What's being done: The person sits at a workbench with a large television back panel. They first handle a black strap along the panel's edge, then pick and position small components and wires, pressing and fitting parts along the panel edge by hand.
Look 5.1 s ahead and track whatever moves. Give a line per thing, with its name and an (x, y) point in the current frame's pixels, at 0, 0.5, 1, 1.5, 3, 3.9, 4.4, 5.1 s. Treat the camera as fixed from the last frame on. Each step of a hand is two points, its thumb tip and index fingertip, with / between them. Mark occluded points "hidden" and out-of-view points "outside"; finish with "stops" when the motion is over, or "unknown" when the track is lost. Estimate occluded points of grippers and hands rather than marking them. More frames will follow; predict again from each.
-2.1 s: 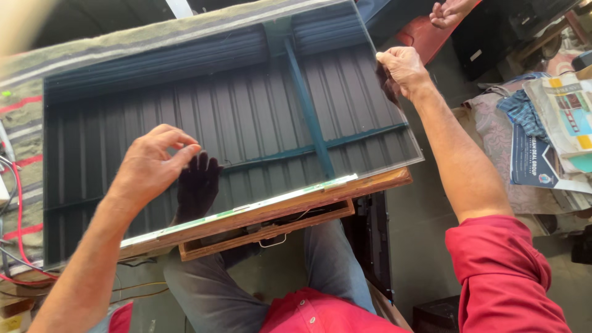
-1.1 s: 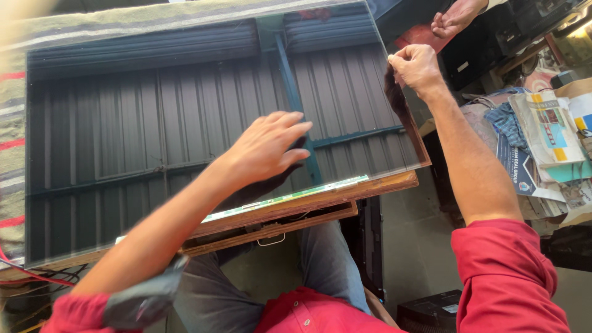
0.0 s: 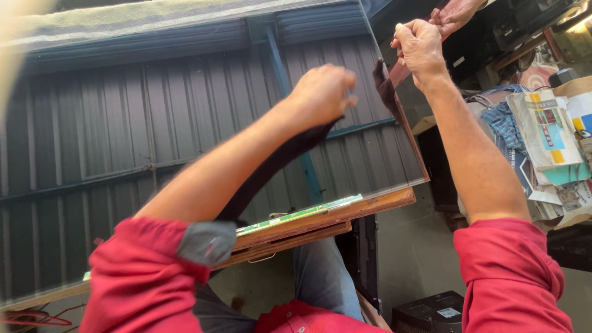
left hand: (353, 104)/(347, 90) (395, 54)/(393, 51) (404, 28)/(400, 29) (399, 47)/(397, 44) (402, 23)/(403, 24) (399, 33)/(393, 33) (397, 42)/(397, 39) (402, 43)/(403, 40)
right hand: (397, 24)/(397, 36) (411, 21)/(410, 29) (403, 46)/(406, 46) (409, 27)/(411, 30) (407, 38)/(410, 47) (403, 48)/(404, 57) (406, 44)/(409, 48) (421, 31)/(417, 39)

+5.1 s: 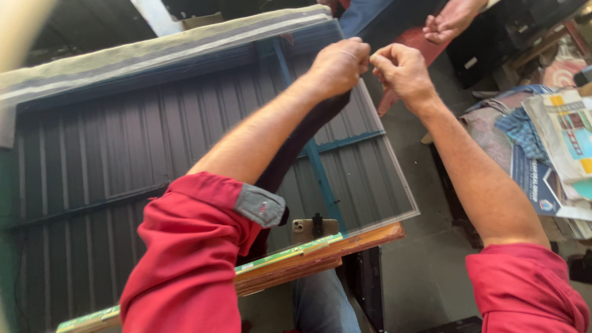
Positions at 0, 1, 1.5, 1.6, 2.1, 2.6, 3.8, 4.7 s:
large glossy black TV screen panel: (190, 166) (190, 166) (190, 166) (190, 166) (193, 181) (197, 164) (206, 164) (100, 197)
left hand: (362, 67)/(363, 64) outside (45, 200)/(41, 200) (68, 187)/(63, 188) (190, 125)/(182, 129) (176, 83)/(169, 90) (147, 71)/(138, 81) (63, 63)/(76, 90)
right hand: (376, 54)/(374, 62) (336, 107)/(338, 113) (275, 288)/(267, 271) (275, 288)/(266, 271) (263, 310)/(254, 283) (276, 300)/(264, 278) (290, 292)/(276, 282) (315, 58)/(299, 71)

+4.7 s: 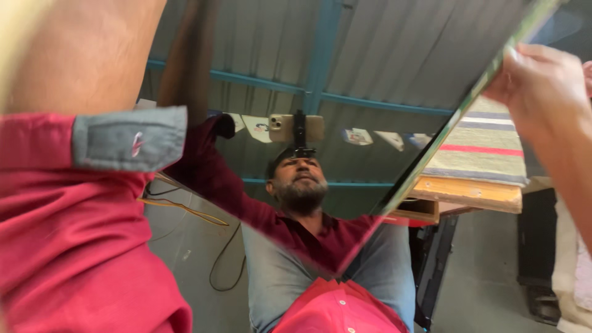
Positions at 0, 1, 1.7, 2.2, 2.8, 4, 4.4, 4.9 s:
large glossy black TV screen panel: (314, 83) (348, 55) (345, 73) (357, 75) (347, 80) stops
left hand: outside/(335, 15) (342, 135)/(346, 143) (348, 142)/(355, 147) (346, 151)/(357, 154) (283, 159)/(294, 156) (201, 140)/(192, 127) stops

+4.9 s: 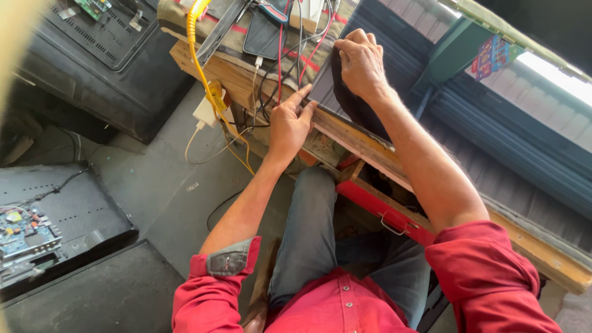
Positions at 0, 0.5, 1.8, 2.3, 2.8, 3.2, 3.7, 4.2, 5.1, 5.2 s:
left hand: (315, 103)/(311, 85) (312, 95)/(307, 79) (321, 43)/(328, 38) (332, 44)/(332, 34) (330, 41)/(329, 39) (329, 37)/(326, 37) (324, 44)/(323, 43) (323, 49)/(323, 48) (304, 62)/(317, 56) (304, 63)/(316, 58)
right hand: (343, 53)/(335, 45) (340, 48)/(337, 42) (341, 44)/(343, 39) (341, 45)/(342, 40) (337, 51)/(336, 42) (333, 41)/(335, 40) (330, 50)/(330, 44) (330, 38)/(333, 34) (300, 141)/(291, 130) (314, 120)/(309, 113)

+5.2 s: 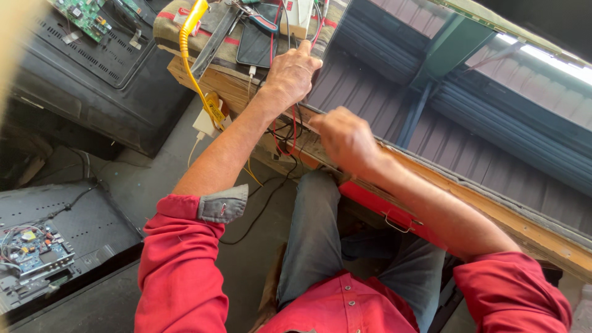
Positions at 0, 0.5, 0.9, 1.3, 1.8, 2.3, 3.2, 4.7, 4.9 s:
left hand: (304, 74)/(315, 68) (300, 75)/(306, 74) (301, 113)/(301, 90) (299, 107)/(300, 92) (300, 73)/(303, 74) (320, 55)/(315, 58) (316, 56)/(306, 65) (315, 56)/(311, 58) (315, 56)/(312, 57)
right hand: (319, 131)/(313, 124) (331, 72)/(328, 66) (327, 68)/(321, 62) (328, 61)/(323, 58) (332, 61)/(342, 70) (305, 158)/(308, 153) (338, 115)/(340, 114) (316, 64)/(315, 58) (316, 61)/(317, 57)

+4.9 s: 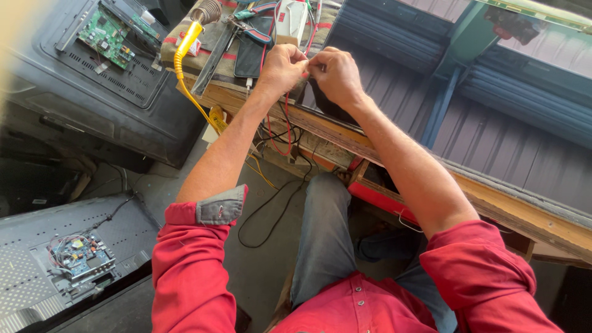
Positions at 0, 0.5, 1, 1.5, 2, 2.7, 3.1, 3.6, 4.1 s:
left hand: (309, 61)/(307, 62) (310, 72)/(307, 68) (306, 66)/(305, 63) (301, 74)/(298, 72) (304, 79)/(303, 79) (308, 76)/(304, 75) (304, 76)/(301, 77) (298, 71)/(291, 79) (299, 75)/(301, 72)
right hand: (309, 66)/(310, 63) (313, 64)/(312, 60) (309, 67)/(310, 63) (308, 74)/(307, 70) (305, 85)/(307, 78) (299, 178)/(301, 173) (314, 139)/(317, 136) (324, 84)/(324, 81) (327, 101)/(327, 97)

